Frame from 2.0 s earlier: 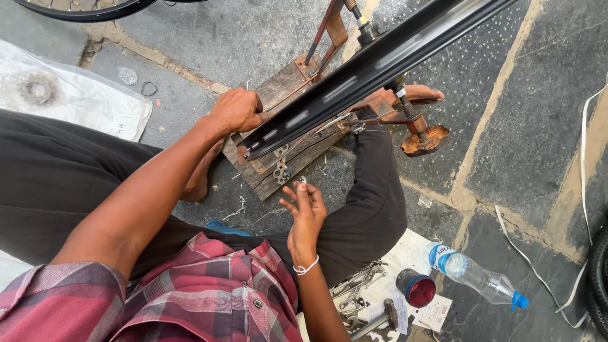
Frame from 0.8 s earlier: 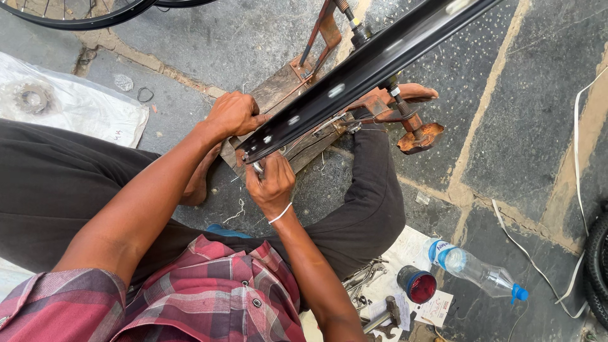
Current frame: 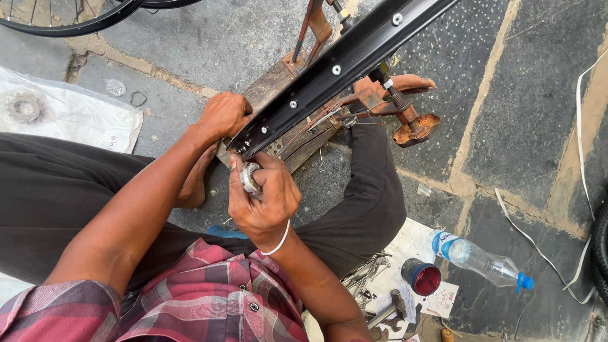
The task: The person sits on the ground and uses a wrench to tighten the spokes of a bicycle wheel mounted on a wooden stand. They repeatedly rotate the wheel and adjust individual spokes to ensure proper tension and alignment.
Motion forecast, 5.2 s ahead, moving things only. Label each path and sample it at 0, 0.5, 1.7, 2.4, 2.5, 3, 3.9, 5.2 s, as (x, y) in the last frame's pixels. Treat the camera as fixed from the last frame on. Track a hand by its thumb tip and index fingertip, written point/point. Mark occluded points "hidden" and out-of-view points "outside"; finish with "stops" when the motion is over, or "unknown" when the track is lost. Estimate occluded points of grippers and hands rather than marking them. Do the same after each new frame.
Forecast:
black spoked bicycle wheel: (342, 74) (336, 80) (434, 68) (430, 58) (432, 44) (428, 52) (459, 60) (455, 41)
small round metal spoke wrench: (250, 178) (253, 163) hidden hidden hidden hidden (394, 108) hidden
left hand: (253, 117)/(241, 120) (255, 117)/(242, 121) (334, 172)/(322, 119) (348, 168)/(349, 100) (342, 167)/(318, 111) (340, 163)/(325, 88) (322, 164)/(350, 78) (350, 171)/(372, 90)
right hand: (233, 165)/(251, 181) (248, 160)/(258, 162) (333, 149)/(344, 110) (352, 132)/(378, 79) (352, 134)/(342, 73) (363, 119)/(389, 91) (381, 124)/(400, 102) (348, 130)/(377, 102)

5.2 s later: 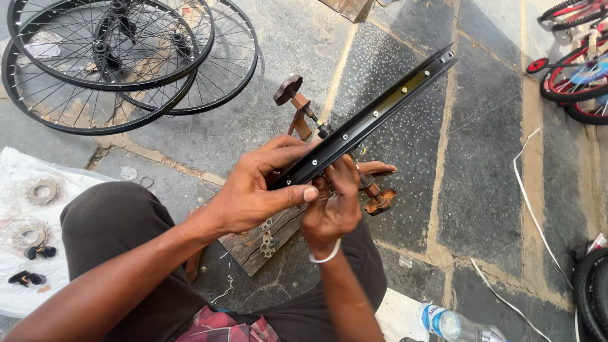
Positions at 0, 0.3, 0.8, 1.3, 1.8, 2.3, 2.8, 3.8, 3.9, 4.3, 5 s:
black spoked bicycle wheel: (361, 123) (364, 121) (360, 126) (354, 124) (358, 122) (349, 115) (288, 152) (293, 159) (295, 158) (297, 158) (307, 147)
small round metal spoke wrench: hidden hidden hidden hidden hidden (355, 152) (296, 219) (258, 213) stops
left hand: (313, 197)/(322, 150) (312, 196)/(295, 161) (309, 201)/(297, 152) (306, 192)/(304, 148) (306, 193)/(298, 153) (315, 169)/(314, 111) (150, 183)/(170, 187) (236, 228)/(231, 210) (238, 224)/(231, 209) (238, 226)/(230, 218) (296, 175)/(288, 130)
right hand: (312, 177)/(328, 159) (324, 183)/(309, 149) (321, 170)/(342, 158) (315, 177)/(330, 160) (302, 162)/(322, 156) (349, 169)/(354, 164) (292, 227)/(294, 223) (254, 220)/(258, 213) (254, 220)/(258, 213) (254, 221)/(258, 214) (248, 227)/(261, 212)

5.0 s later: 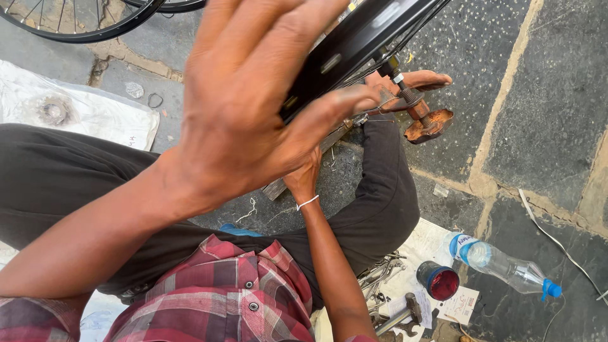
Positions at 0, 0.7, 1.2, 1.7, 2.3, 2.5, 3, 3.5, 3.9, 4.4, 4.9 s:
black spoked bicycle wheel: (353, 52) (332, 74) (368, 43) (413, 6) (426, 7) outside (418, 10) (439, 14) (441, 9) (439, 12) (443, 9)
small round metal spoke wrench: (289, 138) (288, 138) (323, 110) hidden hidden hidden (397, 61) hidden hidden hidden hidden
left hand: (331, 103)/(319, 16) (257, 160)/(247, 142) (277, 149)/(264, 86) (320, 135)/(305, 49) (326, 133)/(305, 75) (325, 125)/(308, 64) (317, 115)/(328, 48) (302, 85)/(316, 69) (312, 96)/(323, 64) (326, 92)/(313, 106) (329, 88)/(316, 98)
right hand: (277, 151)/(292, 135) (283, 148)/(289, 139) (306, 125)/(326, 103) (321, 101)/(342, 74) (311, 94)/(343, 69) (312, 96)/(335, 58) (377, 88)/(394, 68) (321, 109)/(374, 85) (319, 117)/(356, 83) (322, 115)/(357, 88) (339, 98)/(367, 78)

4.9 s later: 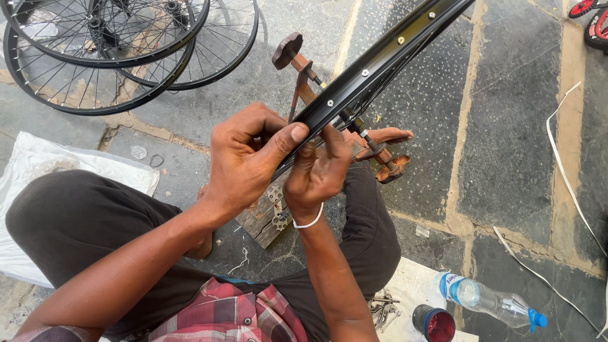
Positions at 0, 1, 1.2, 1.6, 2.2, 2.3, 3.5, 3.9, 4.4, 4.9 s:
black spoked bicycle wheel: (366, 81) (341, 112) (335, 116) (339, 120) (328, 121) (328, 122) (300, 127) (303, 122) (297, 135) (322, 114)
small round metal spoke wrench: hidden (306, 211) (311, 210) (312, 210) (272, 189) (274, 190) (274, 186) (280, 200) (274, 188) hidden
left hand: (299, 131)/(291, 139) (260, 149)/(248, 152) (258, 164)/(245, 168) (258, 167)/(240, 173) (262, 162)/(247, 167) (263, 144)/(252, 150) (247, 170)/(233, 146) (286, 150)/(276, 121) (252, 198)/(246, 187) (267, 198)/(251, 150)
right hand: (309, 140)/(327, 125) (308, 213)/(306, 209) (315, 211)/(312, 209) (314, 210)/(310, 210) (268, 194)/(274, 186) (267, 191)/(272, 184) (269, 193)/(273, 187) (270, 196)/(275, 186) (269, 191)/(274, 184) (270, 176)/(280, 159)

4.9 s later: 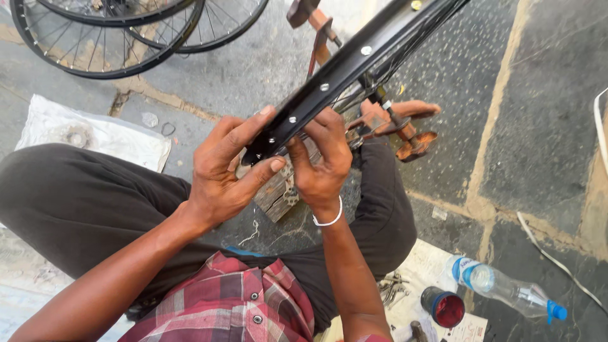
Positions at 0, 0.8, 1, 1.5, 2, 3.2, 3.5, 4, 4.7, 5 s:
black spoked bicycle wheel: (350, 74) (391, 53) (393, 47) (396, 50) (397, 39) (398, 51) (382, 58) (369, 90) (374, 67) (332, 97)
small round metal spoke wrench: hidden hidden hidden hidden hidden hidden hidden (439, 121) (451, 116) (419, 174)
left hand: (284, 167)/(268, 112) (315, 158)/(324, 96) (311, 155)/(316, 96) (335, 142)/(327, 65) (328, 138)/(332, 76) (327, 142)/(320, 77) (324, 145)/(332, 82) (269, 167)/(278, 150) (353, 64)/(352, 40) (198, 120)/(214, 126)
right hand: (288, 142)/(299, 124) (300, 147)/(330, 123) (313, 135)/(329, 116) (347, 121)/(368, 90) (334, 126)/(355, 94) (313, 98)/(350, 87) (317, 124)/(345, 98) (434, 123)/(439, 120) (442, 122)/(449, 118) (401, 177)/(412, 169)

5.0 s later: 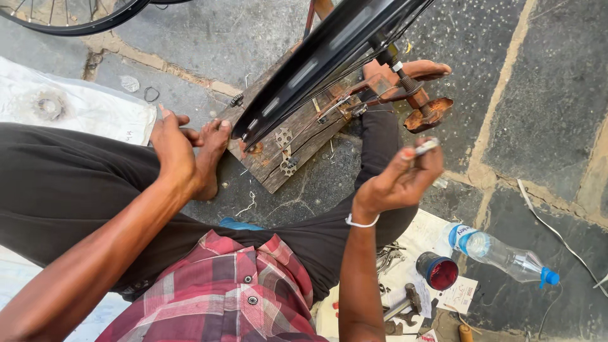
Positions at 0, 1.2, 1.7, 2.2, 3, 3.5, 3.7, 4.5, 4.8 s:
black spoked bicycle wheel: (328, 59) (317, 80) (314, 73) (320, 73) (319, 67) (356, 41) (374, 20) (384, 12) (378, 18)
small round metal spoke wrench: (426, 147) hidden hidden hidden (312, 131) hidden hidden hidden hidden
left hand: (172, 90)/(192, 96) (255, 155)/(246, 137) (256, 137)/(237, 108) (284, 128)/(267, 92) (235, 158)/(212, 120) (270, 149)/(247, 88) (285, 142)/(267, 94) (295, 133)/(276, 53) (290, 138)/(276, 86)
right hand: (405, 151)/(418, 141) (292, 124)/(303, 146) (289, 124)/(303, 148) (294, 128)/(301, 145) (296, 134)/(307, 135) (275, 137)/(280, 76) (281, 119)/(285, 84) (295, 105)/(309, 60) (292, 119)/(287, 78)

